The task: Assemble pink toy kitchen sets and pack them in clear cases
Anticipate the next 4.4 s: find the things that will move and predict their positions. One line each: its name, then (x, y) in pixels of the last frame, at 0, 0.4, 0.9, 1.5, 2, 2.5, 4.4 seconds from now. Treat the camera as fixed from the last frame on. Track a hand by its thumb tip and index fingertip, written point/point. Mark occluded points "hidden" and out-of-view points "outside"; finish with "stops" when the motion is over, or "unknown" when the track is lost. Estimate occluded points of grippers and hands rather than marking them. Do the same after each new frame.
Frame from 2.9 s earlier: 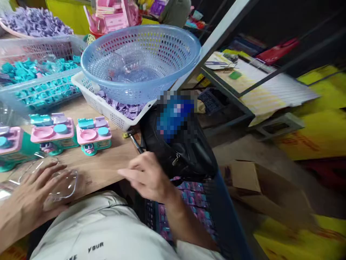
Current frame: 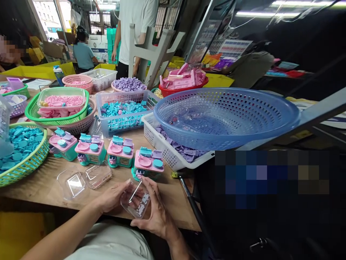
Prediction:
pink and teal toy kitchen set: (149, 164) (149, 164) (149, 164) (149, 164) (149, 164) (149, 164) (153, 183)
left hand: (132, 181)/(143, 197) (133, 184)/(144, 196) (133, 185)/(145, 196) (133, 186)/(144, 196) (133, 186)/(145, 197) (139, 193)/(141, 199) (155, 191)/(153, 161)
right hand: (128, 227)/(142, 179) (127, 229)/(142, 180) (128, 229)/(142, 180) (128, 231)/(142, 180) (127, 229)/(141, 180) (136, 221)/(150, 186) unknown

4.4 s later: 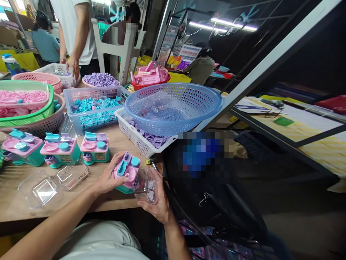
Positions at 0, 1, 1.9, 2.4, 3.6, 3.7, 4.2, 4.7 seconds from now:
clear plastic case cover: hidden (151, 178) (152, 178) (152, 178) (130, 166) (130, 166) (132, 171) (131, 172)
left hand: (129, 179)/(127, 153) (129, 194)/(122, 150) (129, 193)/(123, 151) (128, 190)/(124, 152) (134, 193)/(129, 155) (134, 193)/(129, 154) (137, 196)/(130, 157) (137, 196)/(130, 158)

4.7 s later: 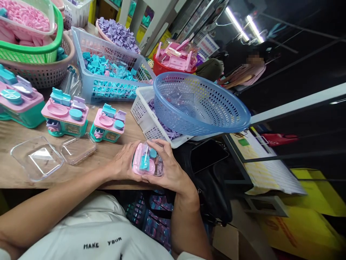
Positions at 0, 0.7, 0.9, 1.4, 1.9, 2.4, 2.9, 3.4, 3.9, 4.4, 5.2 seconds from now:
pink and teal toy kitchen set: (144, 160) (145, 162) (146, 162) (147, 162) (146, 161) (147, 162) (147, 161) (147, 162) (148, 162) (148, 164) (149, 169)
left hand: (144, 180)/(143, 143) (146, 182)/(143, 144) (148, 184)/(144, 145) (148, 183)/(144, 145) (147, 183)/(143, 144) (146, 182)/(144, 145) (146, 182)/(145, 146) (149, 182)/(146, 147) (148, 181)/(145, 150) unknown
right hand: (141, 177)/(146, 143) (140, 178)/(146, 144) (140, 178)/(147, 145) (140, 179)/(148, 145) (140, 179)/(149, 145) (142, 177)/(144, 146) (142, 177)/(142, 147) (141, 180)/(141, 148) (143, 178)/(141, 148) (144, 178)/(143, 150) (148, 181)/(143, 152)

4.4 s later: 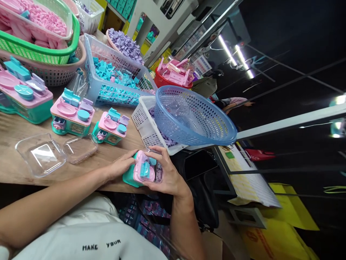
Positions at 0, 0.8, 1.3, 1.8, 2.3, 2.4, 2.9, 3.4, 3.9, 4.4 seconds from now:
pink and teal toy kitchen set: (145, 168) (146, 172) (146, 171) (145, 172) (151, 173) stops
pink and teal toy kitchen set: (111, 128) (111, 128) (111, 128) (111, 128) (111, 128) (111, 128) (111, 128) (115, 134) (113, 146) (116, 150)
clear plastic case cover: (151, 168) (153, 169) (152, 168) (156, 174) (173, 172) (173, 172) (173, 172) (173, 172) (173, 172) (141, 168)
clear plastic case cover: (80, 149) (80, 149) (80, 149) (80, 149) (83, 150) (82, 150) (112, 170) (112, 161) (118, 172) hidden
right hand: (143, 181)/(145, 154) (147, 184)/(145, 156) (147, 183)/(139, 153) (142, 185)/(151, 155) (134, 182)/(139, 172) (117, 181)/(121, 167) (107, 176)/(119, 153) (110, 173)/(113, 156) (111, 177)/(118, 163) (132, 184)/(138, 153)

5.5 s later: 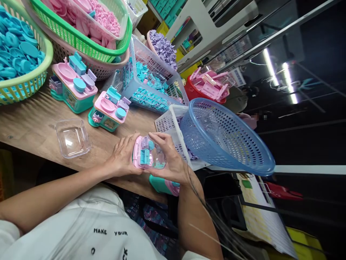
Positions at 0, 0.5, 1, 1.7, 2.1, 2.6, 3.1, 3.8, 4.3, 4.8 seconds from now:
left hand: (144, 172)/(142, 135) (144, 173)/(142, 135) (144, 172)/(142, 136) (144, 172)/(142, 136) (143, 170)/(141, 135) (144, 172)/(142, 135) (140, 171)/(141, 134) (139, 148)/(141, 139) (141, 174)/(143, 139) (143, 178)/(145, 141)
right hand: (143, 170)/(147, 134) (144, 169)/(142, 137) (145, 169)/(143, 138) (144, 170)/(142, 139) (143, 170)/(141, 138) (141, 169)/(142, 139) (142, 170)/(140, 139) (143, 170)/(138, 140) (143, 174)/(142, 142) (143, 174)/(139, 141)

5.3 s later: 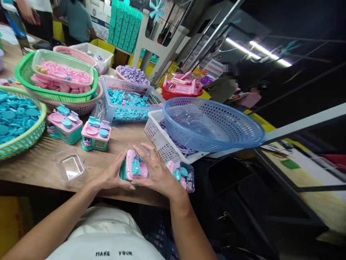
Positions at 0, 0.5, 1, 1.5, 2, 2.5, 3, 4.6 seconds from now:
pink and teal toy kitchen set: (134, 167) (145, 141) stops
pink and teal toy kitchen set: (96, 135) (96, 135) (96, 135) (98, 139) (104, 150) (105, 155) (105, 155) (113, 159)
clear plastic case cover: (140, 165) (150, 136) stops
clear plastic case cover: (69, 165) (77, 176) (135, 167) (124, 164) (127, 166) (127, 169) (128, 169) (151, 171)
left hand: (134, 187)/(131, 149) (94, 170)/(89, 155) (116, 164)/(119, 147) (101, 127)/(94, 115) (103, 134)/(94, 124) (102, 153)/(100, 133) (107, 160)/(103, 139) (118, 173)/(108, 143)
right hand: (131, 181)/(131, 148) (126, 164)/(129, 150) (124, 171)/(133, 149) (119, 171)/(127, 153) (132, 175)/(125, 160) (125, 173)/(126, 158) (122, 171)/(126, 161) (134, 178)/(147, 150)

